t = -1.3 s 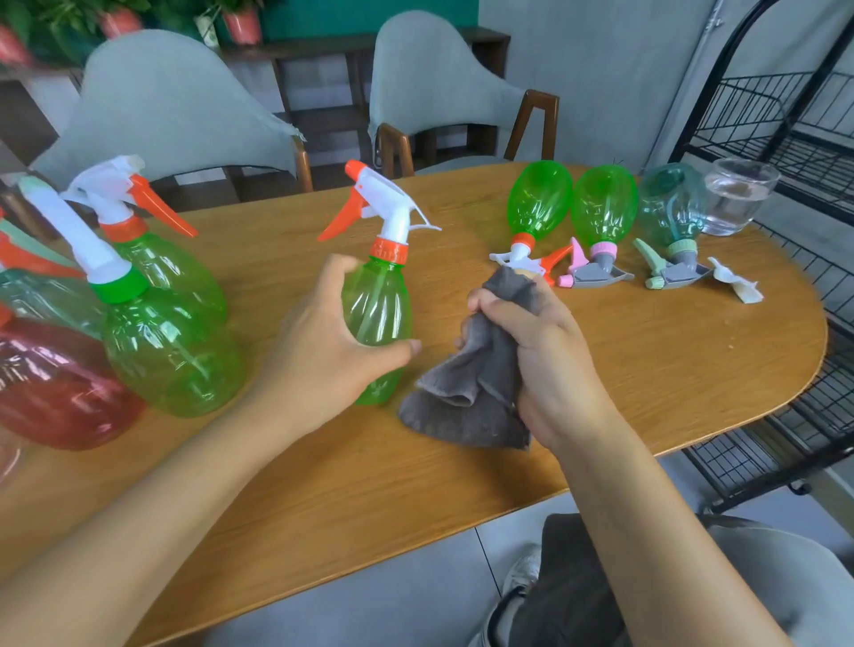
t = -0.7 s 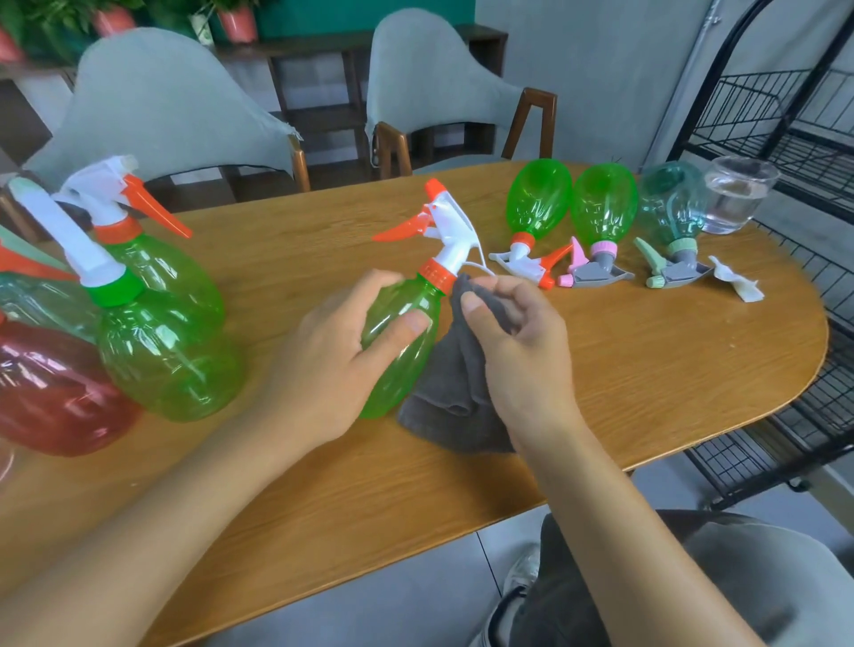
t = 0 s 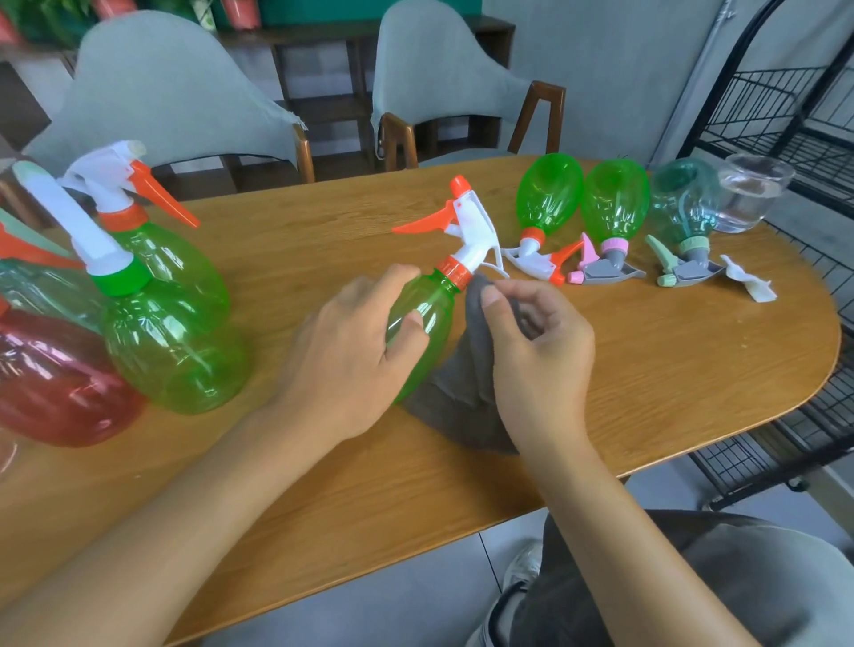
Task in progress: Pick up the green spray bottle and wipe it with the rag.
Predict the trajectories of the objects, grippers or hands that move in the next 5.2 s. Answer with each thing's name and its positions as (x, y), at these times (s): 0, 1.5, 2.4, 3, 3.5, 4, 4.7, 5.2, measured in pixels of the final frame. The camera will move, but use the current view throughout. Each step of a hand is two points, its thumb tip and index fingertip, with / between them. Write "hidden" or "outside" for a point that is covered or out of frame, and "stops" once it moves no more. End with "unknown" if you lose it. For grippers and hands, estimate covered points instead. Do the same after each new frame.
green spray bottle with orange trigger: (428, 307) (419, 310) (403, 331) (283, 422) (173, 439) (101, 455) (62, 476) (90, 462)
dark gray rag: (467, 380) (459, 380) (465, 378) (347, 444) (259, 459) (241, 504) (145, 519) (138, 514)
left hand: (411, 312)/(421, 272) (418, 330)/(401, 268) (444, 396)/(386, 299) (323, 481)/(255, 358) (182, 473)/(159, 386) (122, 522)/(107, 398) (78, 546)/(53, 423) (111, 545)/(76, 418)
right hand: (490, 292)/(486, 291) (466, 303)/(469, 300) (462, 291)/(467, 291) (310, 375)/(338, 384) (232, 385)/(256, 384) (233, 439)/(236, 444) (131, 408)/(121, 420) (136, 407)/(110, 412)

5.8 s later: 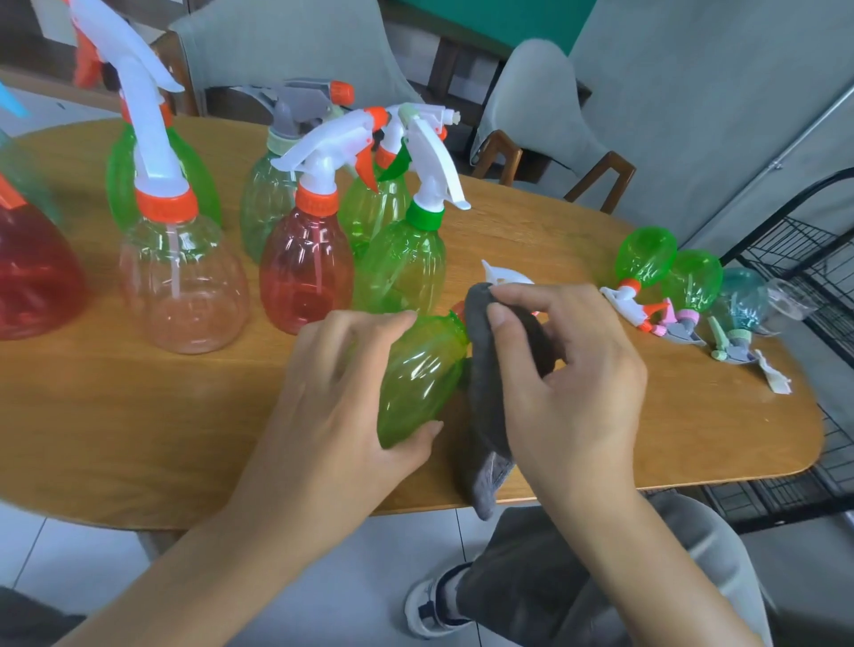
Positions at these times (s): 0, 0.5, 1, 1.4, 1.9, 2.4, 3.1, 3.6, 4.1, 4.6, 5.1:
green spray bottle with orange trigger: (427, 363) (429, 369) (408, 354) (427, 367) (416, 368) (416, 368) (436, 377) (453, 376) (444, 394) (422, 375) (435, 392)
dark gray rag: (486, 398) (464, 392) (502, 410) (499, 408) (482, 414) (474, 438) (504, 428) (510, 430) (506, 442) (493, 442) (535, 406)
left hand: (428, 428)/(407, 325) (402, 418)/(396, 327) (427, 415)/(398, 310) (443, 439)/(429, 334) (439, 444)/(416, 344) (453, 449)/(410, 336) (420, 436)/(392, 332) (432, 425)/(421, 355) (428, 436)/(422, 344) (409, 434)/(401, 341) (421, 441)/(420, 352)
right hand: (506, 315)/(498, 303) (479, 344)/(461, 327) (572, 340)/(568, 347) (534, 329)/(536, 336) (504, 331)/(507, 329) (485, 377)/(486, 375) (562, 368)/(538, 362) (551, 369)/(515, 334) (546, 375)/(515, 326) (542, 400)/(526, 380) (595, 329)/(577, 326)

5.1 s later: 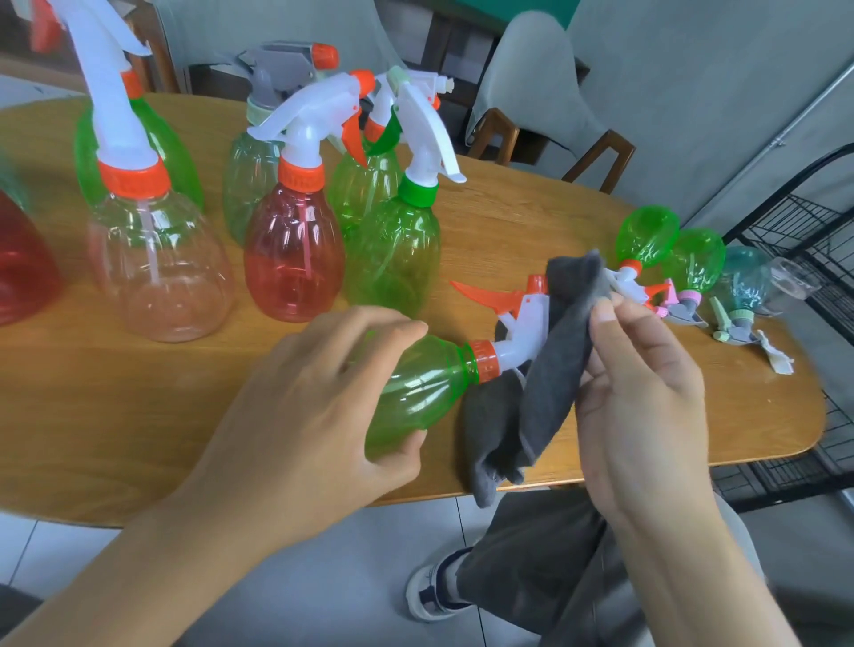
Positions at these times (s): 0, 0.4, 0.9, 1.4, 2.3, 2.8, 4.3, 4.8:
green spray bottle with orange trigger: (431, 378) (434, 380) (437, 384) (438, 385) (590, 322) (575, 267) (559, 217) (559, 217)
dark gray rag: (536, 390) (515, 402) (502, 407) (490, 413) (596, 365) (601, 371) (671, 371) (677, 369)
green spray bottle with orange trigger: (645, 239) (645, 239) (645, 239) (645, 239) (645, 239) (645, 239) (647, 241) (623, 248)
left hand: (417, 429)/(415, 336) (414, 434)/(417, 340) (423, 423)/(412, 345) (425, 418)/(412, 345) (586, 352)/(553, 286) (588, 286)/(545, 241) (658, 283)/(654, 287) (615, 274)/(601, 286)
right hand: (600, 308)/(580, 305) (534, 311)/(528, 289) (539, 311)/(497, 342) (535, 312)/(476, 341) (665, 258)/(647, 315) (645, 277)/(649, 334) (716, 370)/(716, 335) (726, 326)/(715, 333)

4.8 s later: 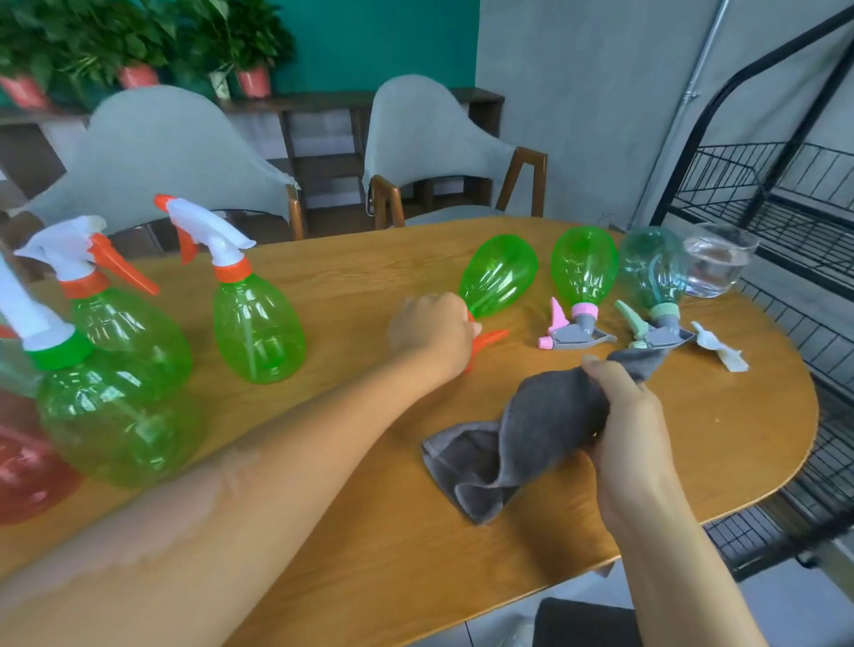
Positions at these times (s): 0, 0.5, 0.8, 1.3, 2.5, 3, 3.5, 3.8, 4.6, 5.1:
dark gray rag: (536, 427) (514, 424) (508, 424) (492, 418) (439, 419) (449, 419) (453, 451) (446, 451) (427, 431) (437, 434)
green spray bottle with orange trigger: (496, 277) (464, 303) (461, 311) (427, 356) (419, 362) stops
left hand: (473, 317)/(460, 336) (417, 332)/(397, 304) (420, 298)/(412, 227) (435, 284)/(457, 257) (437, 291)/(470, 263) (483, 244)/(451, 281) (462, 237)/(472, 250) (457, 243)/(482, 231) (436, 236)/(490, 241) (426, 241)/(503, 251)
right hand: (577, 355)/(570, 366) (546, 344)/(544, 345) (546, 331)/(536, 369) (511, 331)/(511, 375) (481, 343)/(444, 358) (452, 333)/(460, 339) (465, 399)/(472, 386) (471, 416)/(469, 378) (461, 367)/(465, 318) (455, 353)/(460, 336)

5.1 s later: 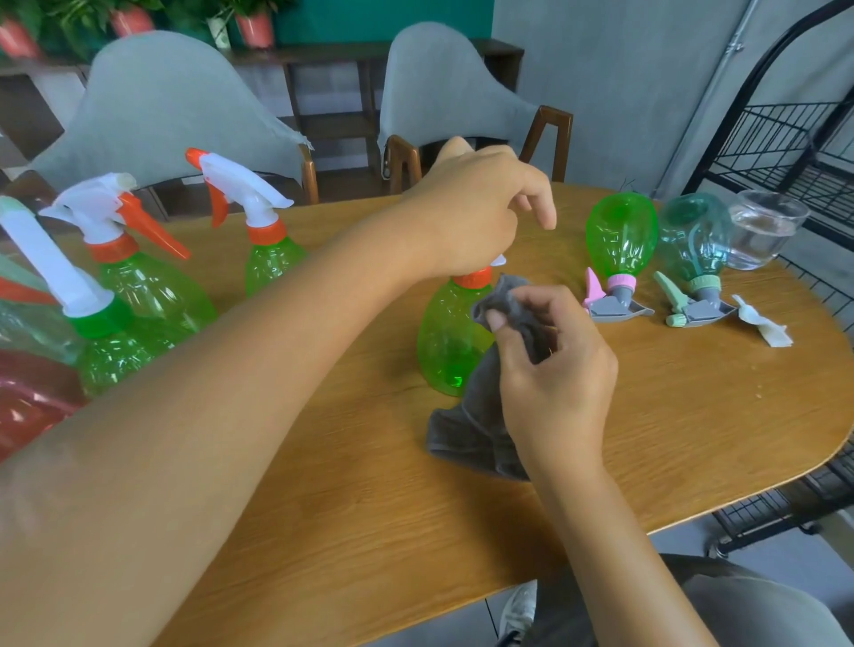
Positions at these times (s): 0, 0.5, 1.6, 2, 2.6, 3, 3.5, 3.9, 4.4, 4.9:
dark gray rag: (482, 407) (483, 423) (472, 407) (473, 410) (475, 423) (493, 418) (480, 415) (476, 411) (481, 421) (496, 410)
left hand: (474, 205)/(555, 217) (468, 205)/(559, 216) (521, 207)/(524, 184) (524, 204)/(527, 175) (513, 194)/(525, 182) (569, 193)/(529, 202) (573, 148)/(546, 226) (565, 154)/(547, 228) (555, 165)/(531, 245) (566, 185)/(544, 268)
right hand: (500, 324)/(508, 307) (492, 388)/(516, 350) (500, 322)/(521, 291) (501, 315)/(498, 302) (484, 382)/(506, 375) (520, 352)/(529, 325) (505, 318)/(520, 290) (509, 317)/(505, 298) (491, 371)/(510, 352) (522, 333)/(538, 330)

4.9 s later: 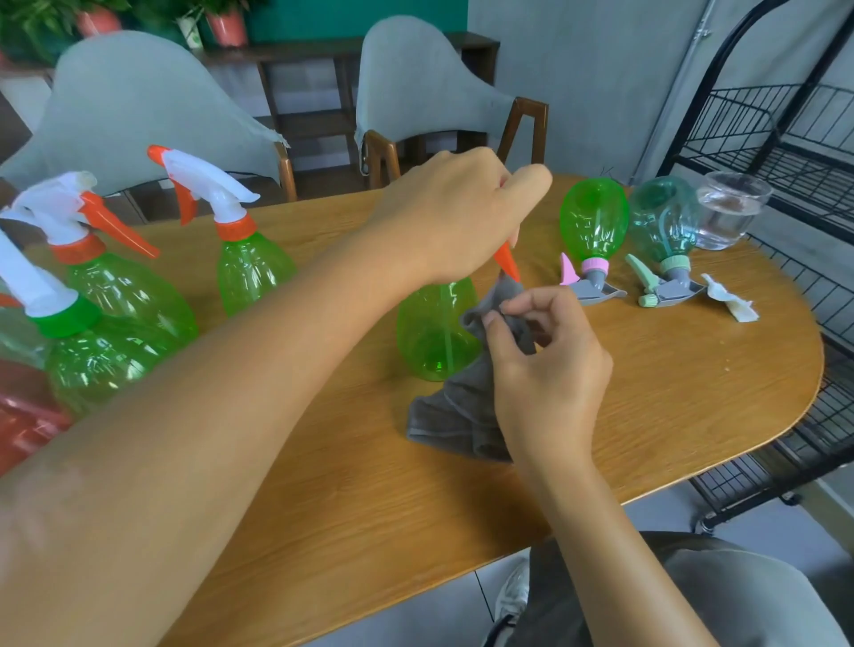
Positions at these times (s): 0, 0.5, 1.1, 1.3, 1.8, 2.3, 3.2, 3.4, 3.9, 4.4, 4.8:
dark gray rag: (470, 394) (446, 401) (447, 400) (456, 400) (467, 400) (462, 396) (462, 400) (459, 405) (472, 394) (455, 398) (467, 395)
left hand: (524, 168)/(510, 251) (524, 170)/(517, 255) (527, 177)/(517, 257) (544, 176)/(520, 255) (516, 170)/(518, 223) (525, 211)/(543, 235) (492, 216)/(536, 210) (530, 171)/(524, 208) (476, 224)/(494, 177) (441, 205)/(443, 224) (436, 200)/(442, 205)
right hand: (493, 317)/(508, 313) (477, 317)/(476, 326) (483, 312)/(484, 292) (475, 332)/(479, 319) (482, 336)/(483, 315) (480, 296)/(469, 284) (473, 331)/(481, 314) (468, 359)/(482, 337) (499, 295)/(516, 274) (472, 305)/(477, 288) (483, 303)/(487, 296)

